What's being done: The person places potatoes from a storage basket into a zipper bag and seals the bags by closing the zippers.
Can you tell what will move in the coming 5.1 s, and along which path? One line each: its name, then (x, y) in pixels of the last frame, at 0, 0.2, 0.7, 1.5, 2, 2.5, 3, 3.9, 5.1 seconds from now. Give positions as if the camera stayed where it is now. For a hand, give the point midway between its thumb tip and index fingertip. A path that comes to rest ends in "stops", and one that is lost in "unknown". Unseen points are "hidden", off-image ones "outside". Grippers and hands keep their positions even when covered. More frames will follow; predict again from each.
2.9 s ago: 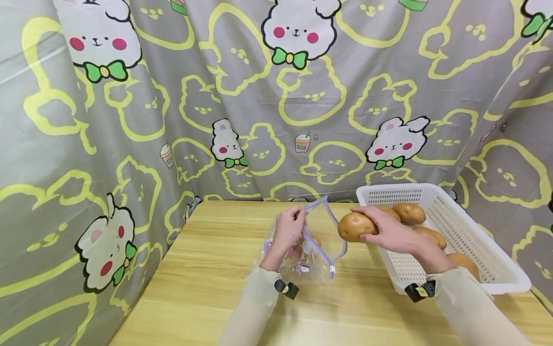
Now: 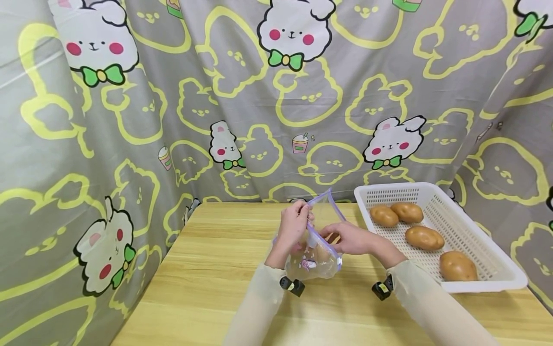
brown potato: (319, 248) (308, 254) (308, 254) hidden hidden hidden hidden hidden hidden
large brown potato: (457, 267) (457, 267) (457, 267) (457, 267) (457, 267) (457, 267) (455, 267) (451, 265) (443, 264)
right hand: (322, 247) (324, 248) (341, 239) (416, 238) (438, 249) (444, 259) (450, 264) (446, 261) (443, 261)

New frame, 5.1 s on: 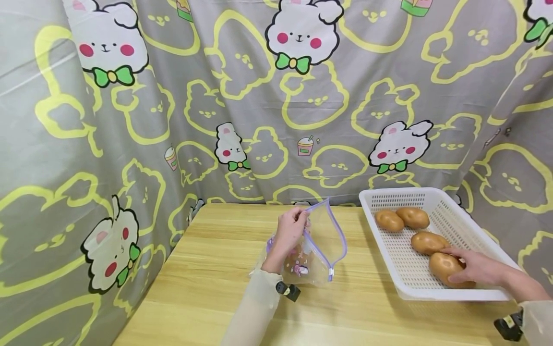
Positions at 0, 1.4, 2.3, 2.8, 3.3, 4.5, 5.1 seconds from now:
large brown potato: (450, 270) (428, 245) (391, 232) (369, 226) (350, 229) (335, 238) (331, 242)
right hand: (449, 267) (427, 244) (388, 233) (365, 227) (346, 229) (331, 239) (330, 243)

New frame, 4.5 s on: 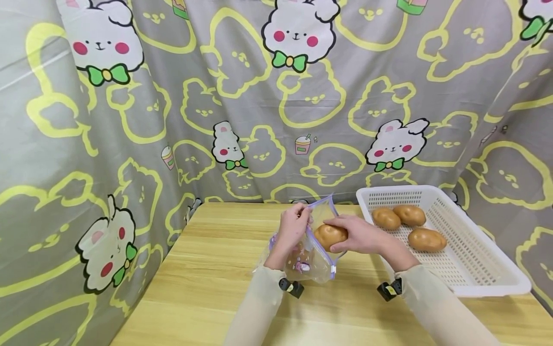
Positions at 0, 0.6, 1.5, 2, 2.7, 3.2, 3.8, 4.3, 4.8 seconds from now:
large brown potato: (332, 236) (328, 240) (322, 245) (321, 246) (316, 246) stops
right hand: (328, 237) (327, 241) (324, 244) (321, 248) (334, 233) (394, 217) (420, 232) (423, 239) (423, 239)

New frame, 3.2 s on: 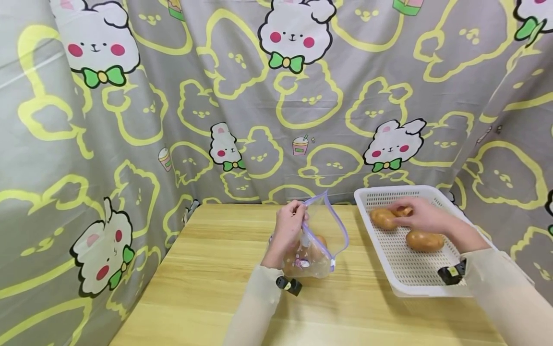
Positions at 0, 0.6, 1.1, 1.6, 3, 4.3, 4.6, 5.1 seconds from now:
oblong brown potato: (425, 240) (425, 240) (422, 242) (420, 243) (400, 221) (355, 226) (344, 230) (331, 235)
right hand: (391, 218) (417, 232) (420, 239) (421, 239) (399, 224) (355, 228) (343, 231) (332, 236)

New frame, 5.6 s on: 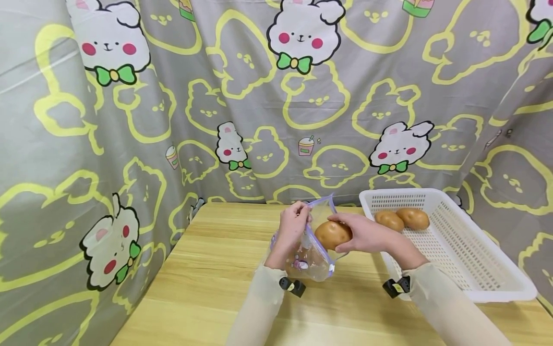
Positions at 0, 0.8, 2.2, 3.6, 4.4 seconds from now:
oblong brown potato: (334, 235) (330, 235) (322, 228) hidden hidden
right hand: (332, 235) (330, 236) (323, 228) (324, 227) (383, 209)

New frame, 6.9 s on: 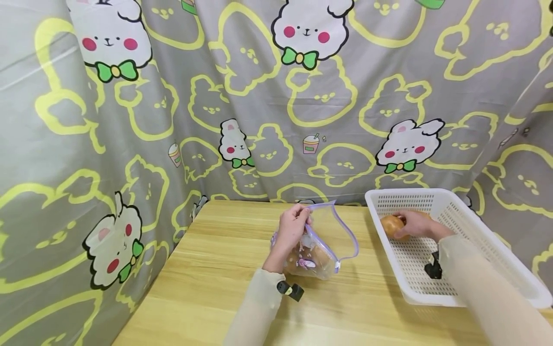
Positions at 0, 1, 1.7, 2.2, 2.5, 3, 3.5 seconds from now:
brown potato: (395, 227) (396, 213) (379, 217) (361, 229) (350, 235) (345, 239) (339, 242)
right hand: (396, 228) (399, 214) (381, 218) (364, 231) (353, 237) (346, 238) (338, 243)

